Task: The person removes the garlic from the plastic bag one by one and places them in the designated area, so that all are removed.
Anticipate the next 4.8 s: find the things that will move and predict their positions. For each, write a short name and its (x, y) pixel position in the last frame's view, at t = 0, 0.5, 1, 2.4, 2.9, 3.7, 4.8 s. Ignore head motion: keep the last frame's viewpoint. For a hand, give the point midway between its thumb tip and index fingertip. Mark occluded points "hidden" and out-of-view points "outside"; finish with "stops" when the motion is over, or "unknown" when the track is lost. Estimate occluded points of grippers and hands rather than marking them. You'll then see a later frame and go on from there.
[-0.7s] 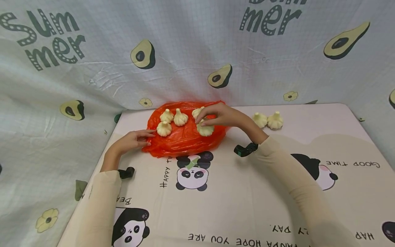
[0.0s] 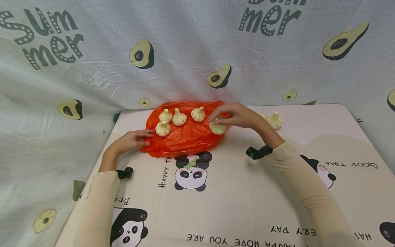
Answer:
white garlic bulb: (218, 126) (222, 126) (226, 120) (242, 120) (249, 120) (267, 120) (290, 119)
right hand: (211, 124) (215, 125) (221, 117) (237, 115) (245, 115) (262, 113) (287, 112)

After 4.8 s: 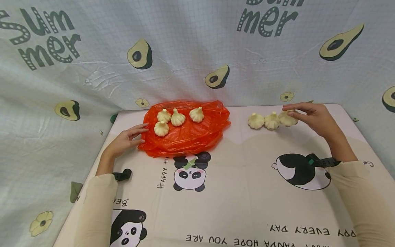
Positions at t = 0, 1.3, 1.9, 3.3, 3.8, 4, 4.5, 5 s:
right hand: (284, 112) (287, 112) (287, 114) (285, 112) (275, 110) (269, 111) (254, 113) (235, 113)

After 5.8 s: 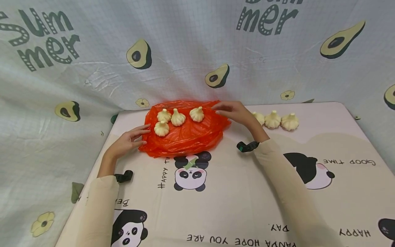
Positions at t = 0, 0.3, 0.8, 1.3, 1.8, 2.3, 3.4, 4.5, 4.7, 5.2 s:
white garlic bulb: (197, 115) (197, 115) (197, 115) (195, 115) (194, 117) (194, 118) (209, 120) (221, 122) (223, 122) (230, 123)
right hand: (212, 111) (205, 109) (199, 108) (191, 111) (186, 115) (183, 115) (199, 118) (213, 121) (215, 121) (223, 120)

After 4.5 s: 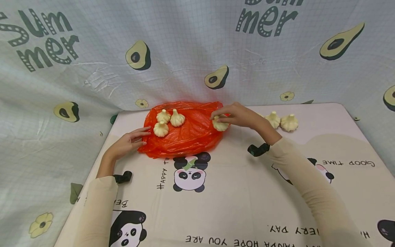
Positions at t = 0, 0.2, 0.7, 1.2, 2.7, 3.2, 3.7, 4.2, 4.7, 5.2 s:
white garlic bulb: (220, 123) (222, 123) (229, 124) (236, 125) (249, 133) (255, 136) stops
right hand: (212, 122) (215, 122) (222, 121) (230, 123) (245, 129) (251, 132) (252, 131) (252, 130) (251, 129) (238, 123)

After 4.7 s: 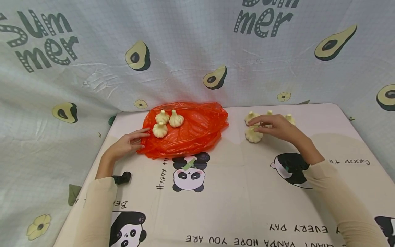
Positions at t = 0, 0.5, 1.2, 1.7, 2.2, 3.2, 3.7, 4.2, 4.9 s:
white garlic bulb: (176, 119) (176, 119) (176, 119) (176, 119) (176, 119) (174, 121) (175, 124) (184, 130) (202, 132)
right hand: (250, 129) (237, 122) (209, 112) (189, 108) (175, 111) (167, 116) (166, 119) (174, 127) (194, 130)

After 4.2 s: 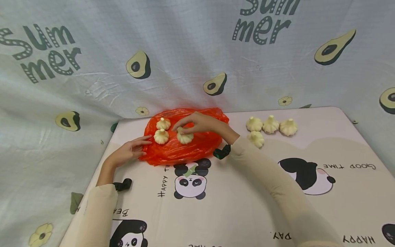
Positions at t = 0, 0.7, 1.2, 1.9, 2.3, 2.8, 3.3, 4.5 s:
white garlic bulb: (185, 136) (202, 138) (214, 138) (223, 132) (227, 131) (233, 133) (238, 132) (253, 129)
right hand: (174, 133) (194, 136) (206, 136) (216, 130) (221, 128) (226, 130) (231, 129) (248, 124)

